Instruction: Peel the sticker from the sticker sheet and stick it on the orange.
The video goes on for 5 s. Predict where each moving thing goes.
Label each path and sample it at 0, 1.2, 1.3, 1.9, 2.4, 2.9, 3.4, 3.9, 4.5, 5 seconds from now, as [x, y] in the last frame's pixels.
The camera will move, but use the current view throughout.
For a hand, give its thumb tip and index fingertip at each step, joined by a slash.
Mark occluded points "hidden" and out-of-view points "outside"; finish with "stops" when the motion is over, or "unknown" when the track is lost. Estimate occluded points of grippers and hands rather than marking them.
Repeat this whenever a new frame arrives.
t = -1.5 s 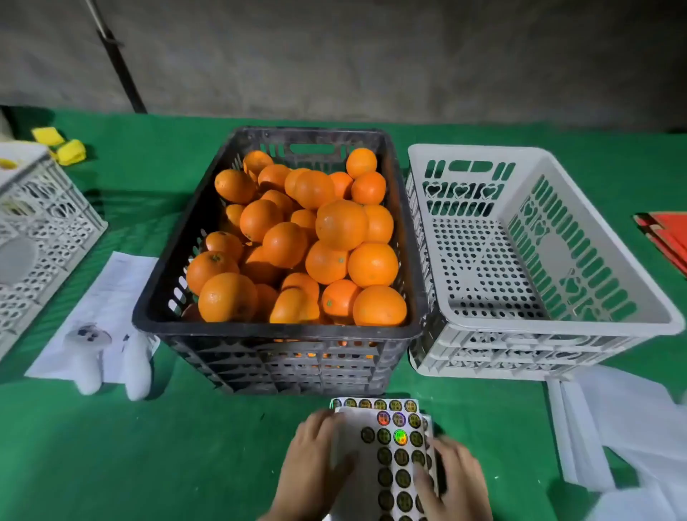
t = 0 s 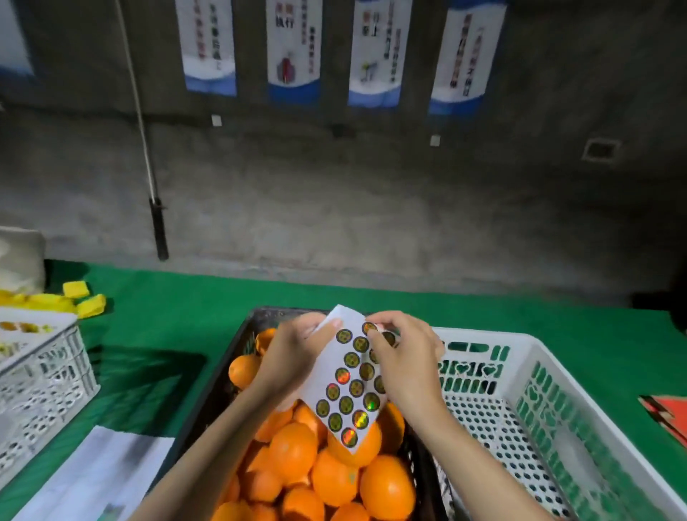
sticker sheet: [346, 378] [339, 396] [338, 398] [338, 394] [343, 393] [330, 346] [351, 330] [351, 350] stops
left hand: [339, 318]/[329, 349] [332, 355]/[340, 349] [331, 354]/[337, 346] [331, 360]/[339, 335] [335, 350]/[340, 331] [304, 323]/[295, 301] [318, 329]/[330, 329] [340, 343]/[349, 348] [349, 351]/[362, 349] [340, 351]/[347, 346]
right hand: [369, 327]/[365, 321] [339, 370]/[343, 353] [339, 371]/[343, 352] [347, 367]/[338, 348] [344, 367]/[343, 364] [364, 341]/[365, 342] [345, 354]/[352, 324] [349, 355]/[353, 339] [352, 350]/[347, 339] [357, 349]/[346, 347]

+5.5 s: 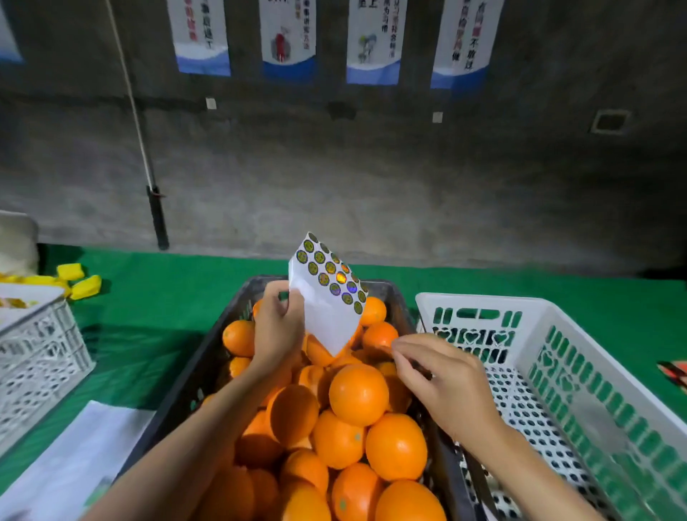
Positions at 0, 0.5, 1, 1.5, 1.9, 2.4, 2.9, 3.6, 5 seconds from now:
sticker sheet: [325, 294] [306, 316] [307, 316] [311, 316] [307, 309] [316, 317] [314, 318] [319, 317] [327, 316]
white plastic basket: [537, 408] [537, 408] [537, 408] [537, 408] [537, 408] [537, 408] [537, 408] [563, 463] hidden
orange: [359, 394] [359, 394] [359, 394] [334, 391] [353, 361] [468, 387] [485, 462] hidden outside
round holographic sticker: hidden [368, 385] [333, 380] [326, 374] hidden hidden hidden hidden hidden
left hand: [294, 291]/[299, 295] [270, 308]/[274, 316] [274, 313]/[275, 327] [275, 314]/[282, 320] [270, 307]/[276, 318] [279, 303]/[287, 316] [279, 302]/[287, 315] [281, 305]/[287, 317] [289, 307]/[297, 321]
right hand: [400, 352]/[392, 346] [381, 396]/[376, 384] [350, 440]/[337, 377] [331, 427]/[323, 366] [343, 390]/[361, 330] [468, 398]/[479, 378] [471, 415]/[477, 423] [453, 423]/[453, 427] unknown

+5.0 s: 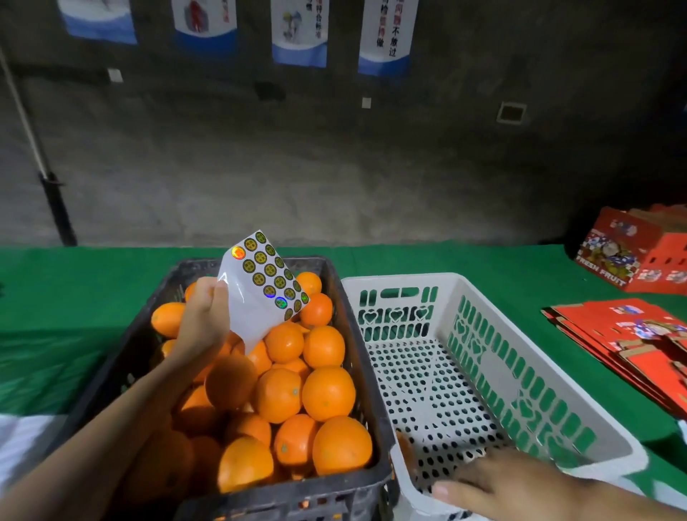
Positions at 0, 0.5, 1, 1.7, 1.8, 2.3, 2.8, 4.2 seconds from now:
sticker sheet: [260, 288] [272, 285] [278, 300] [293, 306] [287, 313] [282, 302] [276, 297] [235, 287]
round holographic sticker: hidden hidden hidden hidden hidden hidden [307, 285] [288, 344]
left hand: [220, 282]/[229, 294] [229, 279]/[248, 284] [228, 265]/[220, 262] [282, 306]/[282, 303] [283, 312]/[283, 314] [259, 280]/[265, 277] [261, 283]/[264, 273] [205, 274]/[212, 282]

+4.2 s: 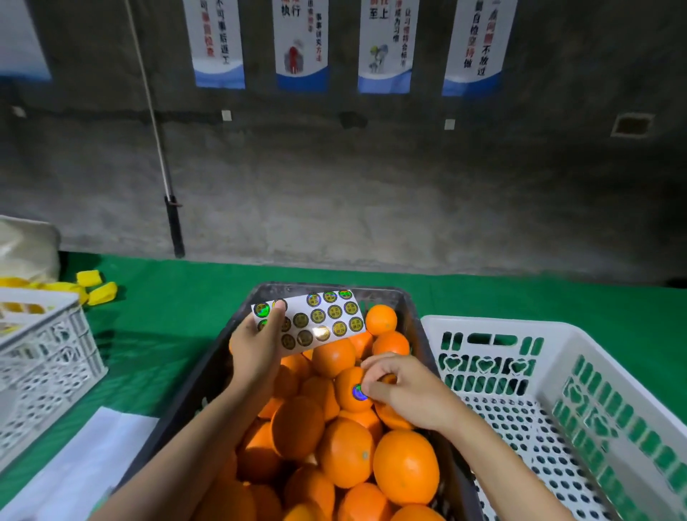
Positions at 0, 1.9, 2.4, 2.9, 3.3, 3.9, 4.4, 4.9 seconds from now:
sticker sheet: [309, 320] [340, 336] [342, 336] [347, 353] [353, 360] [317, 310] [327, 323] [327, 326]
round holographic sticker: hidden hidden hidden hidden [358, 335] [388, 317] [405, 394] [394, 394]
left hand: [281, 305]/[288, 312] [302, 320]/[316, 321] [315, 316]/[328, 314] [340, 333]/[354, 338] [352, 339]/[362, 343] [271, 297]/[297, 315] [275, 304]/[296, 315] [276, 306]/[297, 317]
right hand: [361, 385]/[358, 391] [438, 426]/[436, 427] [465, 417]/[465, 406] [366, 333]/[361, 315] [368, 342]/[363, 325] [400, 323]/[392, 321] [406, 384]/[405, 390] [392, 387]/[396, 386]

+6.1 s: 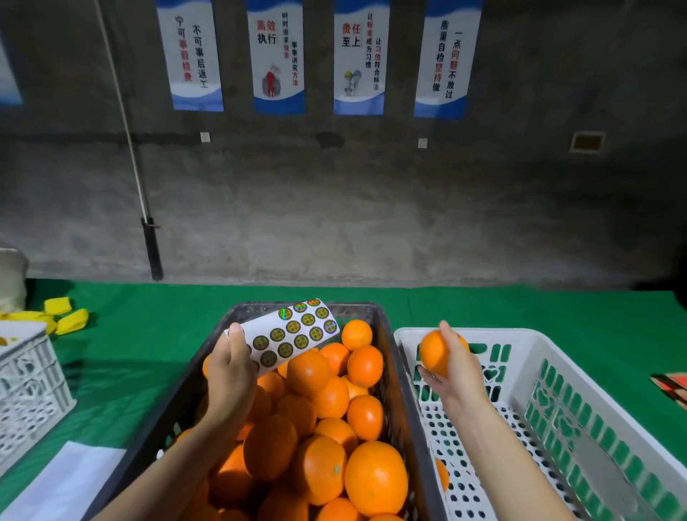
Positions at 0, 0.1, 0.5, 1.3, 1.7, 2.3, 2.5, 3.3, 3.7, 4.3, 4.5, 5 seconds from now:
sticker sheet: [287, 333] [293, 337] [322, 364] [321, 410] [325, 397] [339, 360] [344, 363] [389, 342] [381, 345] [379, 347] [378, 347] [339, 375]
orange: [441, 352] [453, 371] [455, 394] [460, 484] stops
orange: [308, 373] [308, 373] [308, 373] [308, 373] [308, 373] [308, 373] [308, 373] [308, 373] [308, 373] [310, 373] [309, 371] [284, 314]
round holographic sticker: hidden hidden hidden [299, 348] [301, 340] [293, 338] [299, 348] [301, 368] [299, 367] [293, 342] [291, 332] [284, 305]
left hand: [235, 327]/[262, 336] [243, 327]/[268, 336] [280, 331]/[293, 353] [296, 336]/[285, 377] [291, 335]/[309, 342] [299, 343]/[295, 325] [296, 343]/[299, 338] [298, 362]/[302, 365] [305, 360]/[303, 353] [332, 396]/[318, 356] [328, 389]/[310, 351] [280, 318]/[281, 299]
right hand: [436, 325]/[445, 338] [449, 343]/[461, 362] [432, 431]/[432, 431] [341, 346]/[333, 351] [325, 381]/[332, 384] [362, 348]/[357, 341] [366, 351]/[360, 346] [411, 341]/[409, 340] [405, 342]/[402, 337] [402, 343]/[399, 337] [402, 343]/[398, 338] [361, 353]/[352, 356]

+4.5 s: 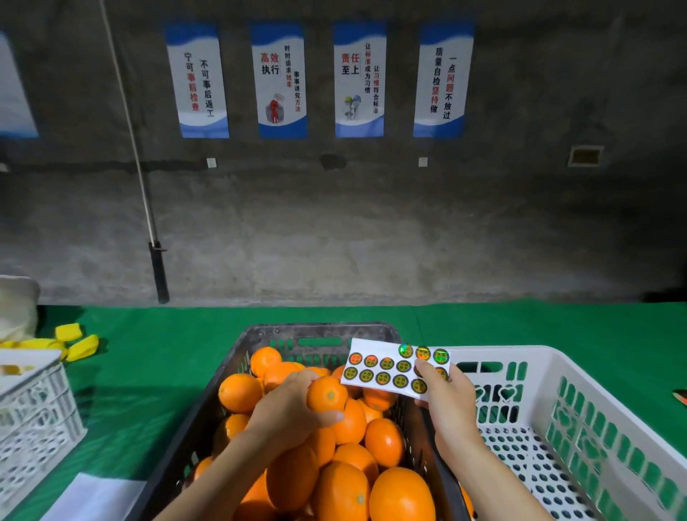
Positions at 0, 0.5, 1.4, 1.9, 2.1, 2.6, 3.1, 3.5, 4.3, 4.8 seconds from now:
sticker sheet: [395, 368] [358, 398] [358, 458] [340, 400] [338, 405] [333, 421] [333, 426] [352, 405] [355, 395] [391, 373]
orange: [326, 395] [304, 338] [359, 388] [459, 383] [468, 463] [475, 494] hidden hidden hidden hidden
round holographic sticker: [308, 356] [303, 329] [370, 379] hidden hidden hidden hidden hidden hidden hidden
round holographic sticker: hidden hidden hidden hidden hidden hidden [334, 397] [347, 381] [336, 373] [315, 387]
left hand: [346, 413]/[326, 375] [299, 342]/[299, 323] [353, 377]/[364, 373] [304, 351]/[291, 396] [305, 354]/[295, 400] [315, 368]/[290, 407] [317, 367]/[294, 405] [337, 379]/[332, 373] [337, 371]/[337, 376] [309, 383]/[309, 395]
right hand: [418, 364]/[415, 358] [379, 376]/[370, 378] [368, 355]/[340, 368] [454, 357]/[463, 372] [457, 441]/[467, 434] [447, 426]/[456, 430] [356, 408]/[362, 364] [368, 389]/[376, 356] [379, 383]/[379, 376] [417, 367]/[418, 360]

